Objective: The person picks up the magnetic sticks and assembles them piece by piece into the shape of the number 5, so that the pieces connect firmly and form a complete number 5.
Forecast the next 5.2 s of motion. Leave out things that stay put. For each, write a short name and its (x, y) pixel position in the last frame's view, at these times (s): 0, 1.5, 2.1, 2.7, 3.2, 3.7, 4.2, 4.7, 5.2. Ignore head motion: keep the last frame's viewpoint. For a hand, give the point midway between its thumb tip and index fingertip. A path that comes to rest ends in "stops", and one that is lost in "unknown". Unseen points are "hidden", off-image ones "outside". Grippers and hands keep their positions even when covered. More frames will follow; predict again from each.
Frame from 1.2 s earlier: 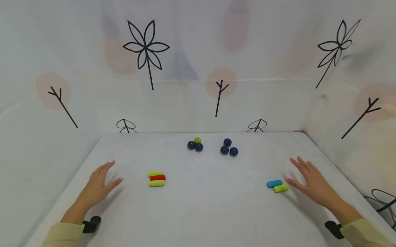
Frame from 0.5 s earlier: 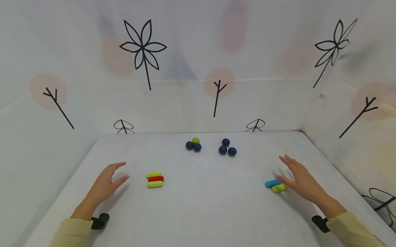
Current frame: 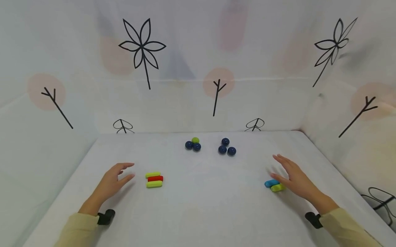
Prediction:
yellow-green magnetic stick: (153, 174) (153, 174) (153, 174) (152, 171) (160, 168) (172, 168) (185, 169) (196, 171) (202, 174)
left hand: (137, 172) (151, 174) (154, 175) (154, 173) (162, 169) (175, 169) (188, 170) (198, 172) (204, 174)
right hand: (278, 167) (257, 164) (251, 160) (246, 156) (243, 152) (240, 150) stops

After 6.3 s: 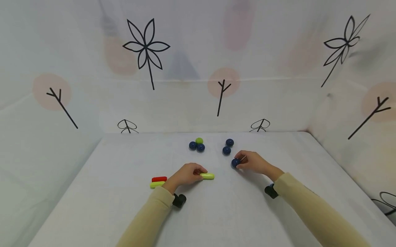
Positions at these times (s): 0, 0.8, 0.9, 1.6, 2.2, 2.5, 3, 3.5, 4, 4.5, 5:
dark blue magnetic ball: (236, 163) (227, 172) (226, 173) (222, 175) stops
left hand: (210, 177) (211, 176) (211, 176) (213, 176) (211, 173) (208, 169) (202, 160) (198, 150) (195, 145) (196, 144) (200, 147)
right hand: (242, 164) (233, 173) (233, 174) (228, 176) stops

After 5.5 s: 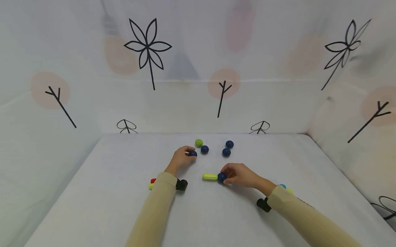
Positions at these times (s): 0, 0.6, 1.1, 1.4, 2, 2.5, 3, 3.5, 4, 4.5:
dark blue magnetic ball: (192, 155) (195, 165) (196, 172) (197, 176) stops
dark blue magnetic ball: (205, 150) (215, 158) stops
left hand: (201, 154) (203, 165) (204, 173) (205, 177) (206, 178) (197, 171) (183, 170) (172, 174) (165, 181) (166, 180)

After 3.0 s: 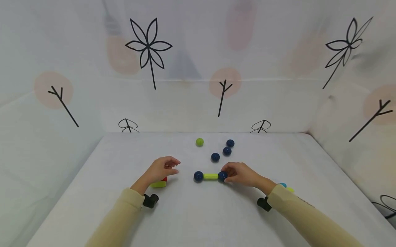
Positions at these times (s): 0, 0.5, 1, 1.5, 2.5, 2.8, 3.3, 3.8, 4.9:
red magnetic stick: (164, 179) (164, 179) (160, 179) (162, 177) (180, 176) (187, 181) (192, 184) (197, 187) (199, 187)
left hand: (184, 168) (172, 173) (166, 180) (167, 178) (186, 174) (193, 178) (198, 180) (203, 178) (204, 174)

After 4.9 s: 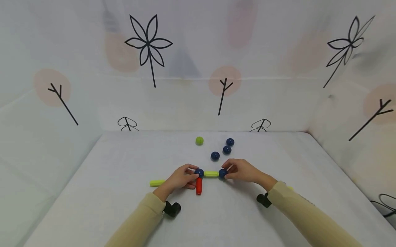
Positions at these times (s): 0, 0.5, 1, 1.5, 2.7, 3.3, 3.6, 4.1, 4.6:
dark blue magnetic ball: (215, 156) (215, 156) (215, 156) (218, 160) (224, 167) (221, 177) (216, 183) (211, 193) (205, 196)
right hand: (229, 173) (228, 163) (224, 156) (223, 161) (230, 169) (225, 179) (222, 185) (216, 195) (211, 198)

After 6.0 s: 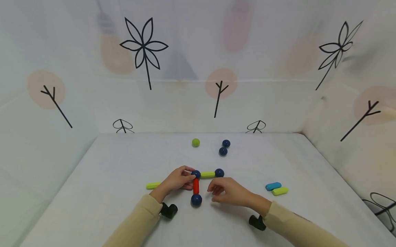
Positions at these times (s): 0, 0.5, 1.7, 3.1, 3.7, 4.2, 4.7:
yellow-green magnetic stick: (280, 191) (280, 191) (280, 191) (281, 192) (279, 194) (272, 195) (259, 195)
right hand: (216, 197) (224, 195) (251, 192) (282, 192) (283, 196) (274, 198) (261, 197)

